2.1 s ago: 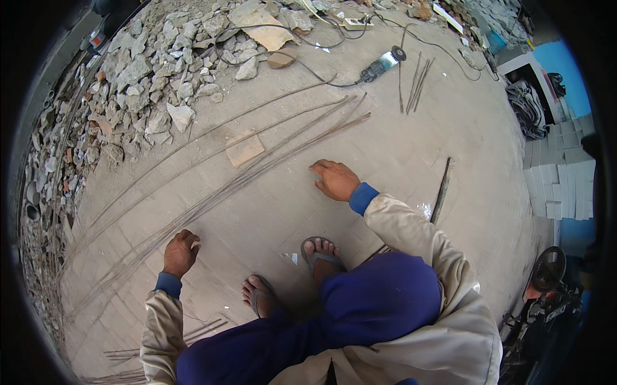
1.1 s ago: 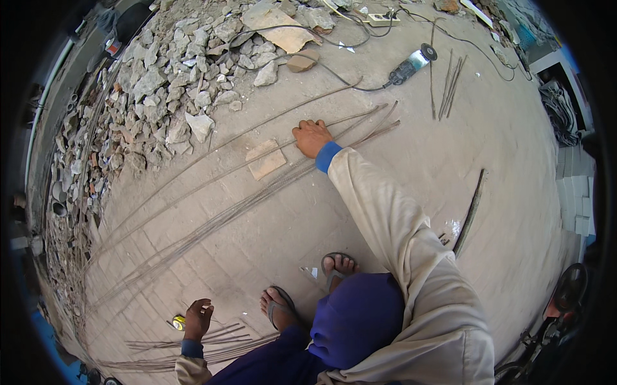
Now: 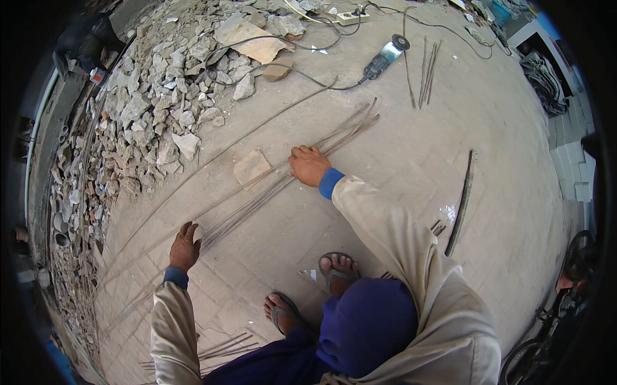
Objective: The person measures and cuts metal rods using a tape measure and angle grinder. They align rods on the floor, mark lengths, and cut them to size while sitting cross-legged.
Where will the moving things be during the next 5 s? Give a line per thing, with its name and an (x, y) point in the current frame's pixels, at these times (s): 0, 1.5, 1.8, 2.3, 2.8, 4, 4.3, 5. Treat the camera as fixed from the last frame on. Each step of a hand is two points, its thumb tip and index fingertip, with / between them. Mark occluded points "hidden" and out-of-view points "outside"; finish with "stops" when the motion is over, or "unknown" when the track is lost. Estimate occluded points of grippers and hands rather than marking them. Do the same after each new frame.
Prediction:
long thin steel rod: hidden (239, 214) (255, 225) (278, 229) (258, 247) (281, 240) (280, 247) (242, 275)
bundle of long steel rods: (241, 214) (191, 259) (191, 260) (185, 263) (208, 235) (223, 204) stops
left hand: (199, 243)/(195, 225) (232, 234)/(228, 231) (248, 246)/(245, 246) (259, 250)/(257, 257) (248, 253)/(246, 266) (253, 267)/(249, 263) (221, 279)/(217, 266) (227, 292)/(220, 290)
right hand: (291, 174)/(294, 165) (304, 180)/(294, 169) (304, 189)/(297, 179) (297, 186)/(285, 173) (282, 177)/(285, 170) (304, 230)/(301, 221) (320, 225)/(315, 215) (329, 258)/(324, 248)

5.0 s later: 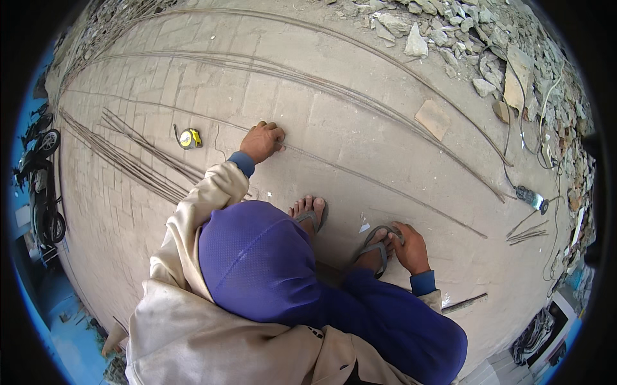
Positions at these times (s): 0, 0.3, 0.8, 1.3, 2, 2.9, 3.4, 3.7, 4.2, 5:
yellow tape measure: (190, 139) (190, 139) (190, 139) (190, 136) (459, 209) (476, 263) (477, 262) (481, 264) (480, 263) (476, 265)
dark metal pipe: (464, 303) (464, 303) (464, 303) (464, 303) (464, 303) (464, 303) (464, 303) (464, 303) (458, 304) (418, 312)
long thin steel rod: (294, 149) (293, 147) (294, 149) (433, 208) stops
bundle of long steel rods: (313, 82) (313, 82) (313, 82) (313, 82) (313, 82) (313, 82) (313, 82) (475, 170) (500, 128) hidden
left hand: (281, 148)/(278, 140) (288, 148)/(283, 142) (291, 156)/(286, 148) (200, 139)/(188, 125) (448, 236)/(453, 196) (502, 136)/(501, 135) (519, 165)/(522, 157) (478, 179)/(481, 170) (492, 124)/(497, 112) (475, 250)/(465, 265)
right hand: (393, 236)/(396, 224) (389, 241)/(390, 229) (403, 263)/(405, 252) (402, 267)/(402, 258) (460, 207)/(442, 186) (475, 260)/(479, 266) (475, 256)/(476, 265) (479, 264)/(478, 270) (458, 313)/(457, 316) (454, 246)/(445, 248)

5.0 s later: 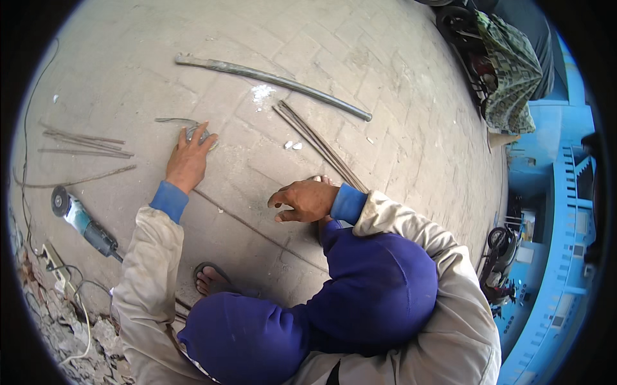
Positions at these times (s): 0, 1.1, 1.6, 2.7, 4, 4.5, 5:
yellow tape measure: (198, 136) (311, 279) (361, 292) (345, 323) (335, 254) (364, 275) (335, 269)
long thin steel rod: (265, 237) (265, 237) (265, 237) (310, 257) (300, 231) (321, 246) (294, 218)
left hand: (194, 157)/(213, 137) (303, 279)/(293, 277) (264, 270)/(252, 267) (253, 224)/(255, 218) (262, 204)/(268, 199) (246, 185)/(251, 182) (174, 112)/(183, 102)
right hand: (276, 220)/(273, 205) (306, 281)/(302, 263) (357, 291)/(356, 290) (342, 318)/(340, 324) (331, 252)/(331, 252) (353, 270)/(353, 271) (328, 263)/(327, 269)

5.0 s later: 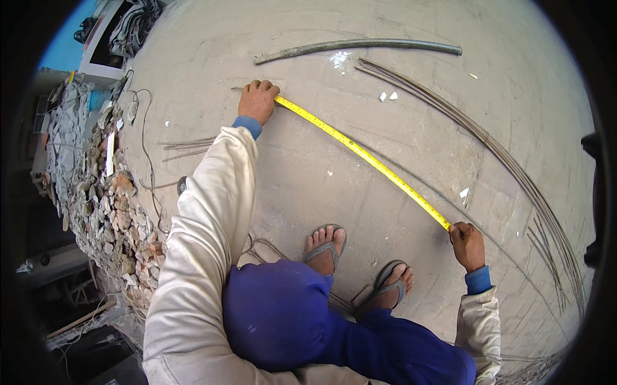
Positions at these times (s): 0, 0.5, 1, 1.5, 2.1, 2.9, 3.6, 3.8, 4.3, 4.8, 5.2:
yellow tape measure: (454, 230) (409, 169) (418, 178) (503, 249) (507, 250) (473, 226) (472, 221) stops
long thin steel rod: (415, 177) (372, 152) (416, 186) stops
small white chalk piece: (383, 96) (383, 96) (383, 96) (383, 96) (383, 96) (383, 96) (382, 95) (375, 98) (457, 209) (454, 212) (452, 207)
left hand: (269, 100)/(275, 91) (304, 153)/(310, 125) (310, 154)/(319, 129) (362, 154)/(372, 145) (378, 157)/(380, 153) (353, 126)/(355, 115) (379, 99)/(384, 92) (375, 98)/(376, 89) (452, 210)/(454, 203) (448, 211)/(449, 204) (450, 210)/(448, 206)
right hand: (452, 228)/(453, 236) (411, 166)/(416, 169) (417, 175)/(420, 178) (498, 244)/(500, 245) (501, 246)/(502, 248) (472, 222)/(475, 224) (471, 219)/(472, 219) stops

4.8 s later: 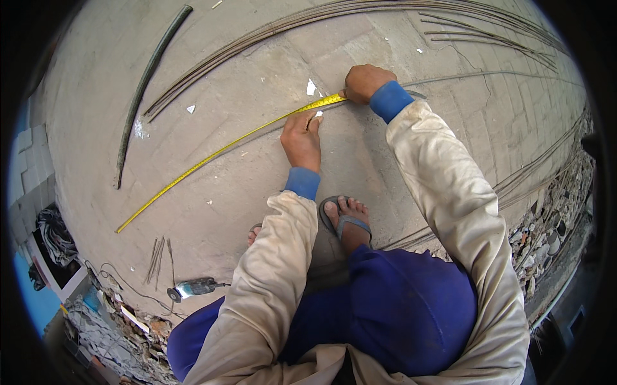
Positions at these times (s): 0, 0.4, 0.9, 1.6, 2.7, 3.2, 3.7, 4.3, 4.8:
yellow tape measure: (349, 94) (350, 94) (349, 94) (353, 98) (326, 203) (287, 221) (290, 196) (293, 188) (293, 188)
dark metal pipe: (142, 90) (142, 90) (142, 90) (142, 90) (142, 90) (142, 90) (142, 90) (142, 98) (147, 135)
small white chalk piece: (318, 115) (314, 113) (308, 114) (320, 137) hidden hidden hidden hidden hidden
left hand: (318, 117)/(311, 112) (321, 114)/(314, 113) (320, 114)/(313, 118) (322, 134)/(314, 136) (203, 225)/(218, 218) (178, 221)/(193, 207) (277, 227)/(287, 230) (250, 273)/(257, 269) (246, 261)/(247, 257)
right hand: (347, 96)/(356, 87) (346, 96)/(356, 86) (345, 95)/(357, 86) (348, 99)/(359, 90) (326, 218)/(315, 185) (294, 230)/(281, 191) (296, 213)/(275, 172) (167, 60)/(158, 51) (201, 90)/(220, 68)

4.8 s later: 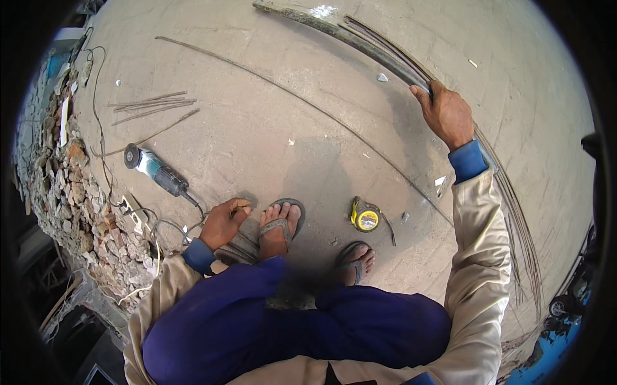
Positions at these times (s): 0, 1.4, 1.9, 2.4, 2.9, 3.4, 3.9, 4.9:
teal angle grinder: (155, 169) (155, 169) (149, 166) (165, 155) (465, 195) (449, 237) (442, 188) (468, 259)
dark metal pipe: (362, 46) (421, 234) (419, 238) (382, 259) stops
long thin steel rod: (357, 137) (412, 182) (390, 149) (371, 143) (323, 142) stops
left hand: (248, 211)/(247, 206) (365, 145)/(370, 138) (193, 165)/(166, 160) (181, 153)/(186, 156) (408, 210)/(418, 171) (193, 183)/(193, 181) (187, 224)/(185, 226) (413, 270)/(415, 248)
right hand: (415, 90)/(433, 97) (386, 274)/(392, 279) (407, 253)/(412, 251) (395, 179)/(395, 176) (447, 183)/(434, 169) (476, 227)/(462, 211) (458, 185)/(442, 169) (469, 243)/(463, 242)

